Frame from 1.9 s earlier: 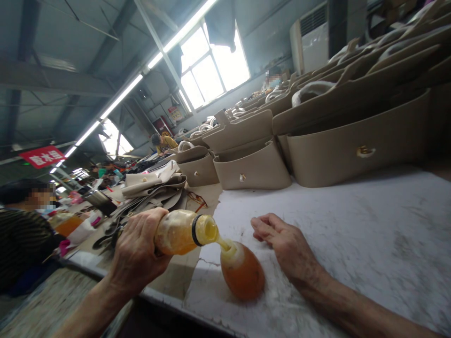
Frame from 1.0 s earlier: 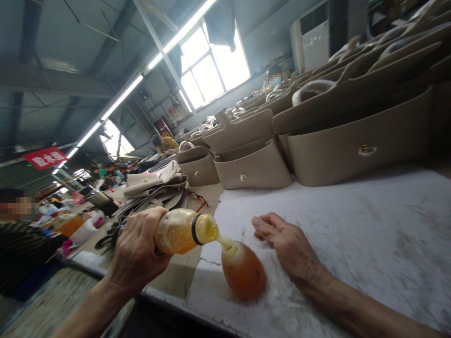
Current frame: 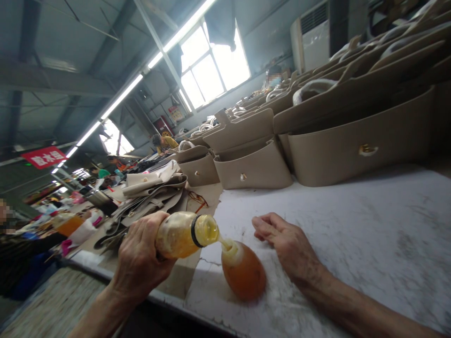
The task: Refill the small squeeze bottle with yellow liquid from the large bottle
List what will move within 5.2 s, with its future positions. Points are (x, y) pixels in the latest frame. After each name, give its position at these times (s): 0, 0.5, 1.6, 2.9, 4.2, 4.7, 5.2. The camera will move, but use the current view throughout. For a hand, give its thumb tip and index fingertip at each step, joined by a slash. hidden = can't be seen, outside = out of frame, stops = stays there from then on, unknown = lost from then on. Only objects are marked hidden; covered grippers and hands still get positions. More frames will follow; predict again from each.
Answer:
large yellowish bottle with dark label: (173, 237) (166, 232) (176, 247) (177, 251) (171, 246) (175, 250) (175, 254)
left hand: (176, 236)/(167, 217) (173, 232)/(162, 212) (179, 245)/(174, 226) (176, 252)/(176, 230) (171, 248)/(169, 225) (170, 254)/(174, 230) (170, 257)/(174, 232)
right hand: (255, 216)/(256, 230) (254, 215)/(256, 229) (253, 215)/(255, 229) (254, 215)/(257, 230) (254, 215)/(256, 230) (248, 226)/(251, 231) (236, 293)/(233, 239)

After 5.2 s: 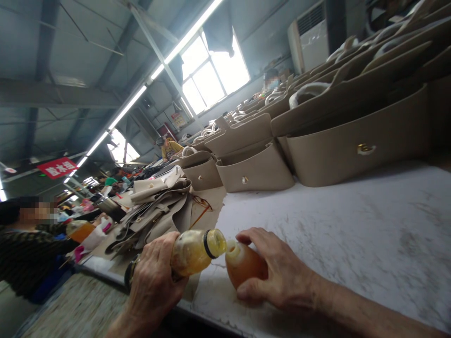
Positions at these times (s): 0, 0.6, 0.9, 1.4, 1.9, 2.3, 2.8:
large yellowish bottle with dark label: (181, 256) (183, 271) (184, 273) (175, 261) (185, 271) (186, 277) (168, 273)
left hand: (176, 260)/(179, 236) (179, 276)/(178, 247) (178, 282)/(179, 250) (180, 267)/(172, 237) (180, 281)/(183, 249) (181, 285)/(178, 254) (169, 277)/(159, 252)
right hand: (240, 293)/(237, 241) (247, 292)/(237, 254) stops

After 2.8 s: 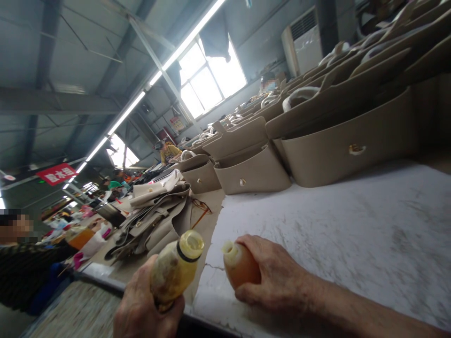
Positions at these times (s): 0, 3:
large yellowish bottle with dark label: (168, 276) (170, 228)
small amber squeeze bottle: (242, 269) (257, 238)
left hand: (169, 280)/(159, 255) (188, 223)/(182, 219)
right hand: (244, 294)/(236, 255) (254, 250)/(255, 225)

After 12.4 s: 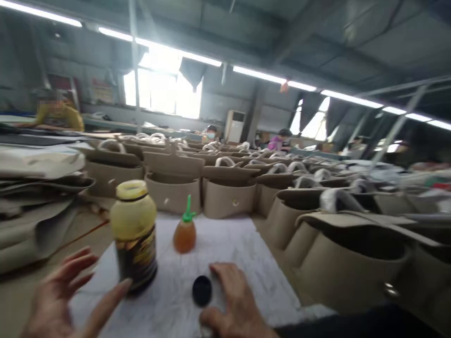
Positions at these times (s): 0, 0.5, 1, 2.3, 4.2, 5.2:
large yellowish bottle with dark label: (135, 238) (135, 238) (142, 229) (127, 232) (136, 242) hidden
black round bottle cap: (202, 291) hidden hidden (117, 183) hidden hidden
right hand: (209, 309)/(213, 269) (196, 272)/(196, 273) unknown

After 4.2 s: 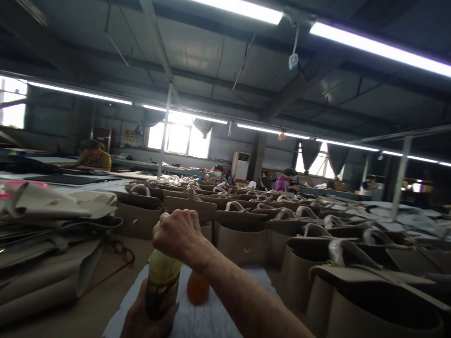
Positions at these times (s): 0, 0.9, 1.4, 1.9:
large yellowish bottle with dark label: (163, 284) hidden hidden (179, 264)
right hand: (157, 228)/(162, 230) (166, 217)/(167, 226) (165, 227)/(171, 229) (162, 231)/(172, 230)

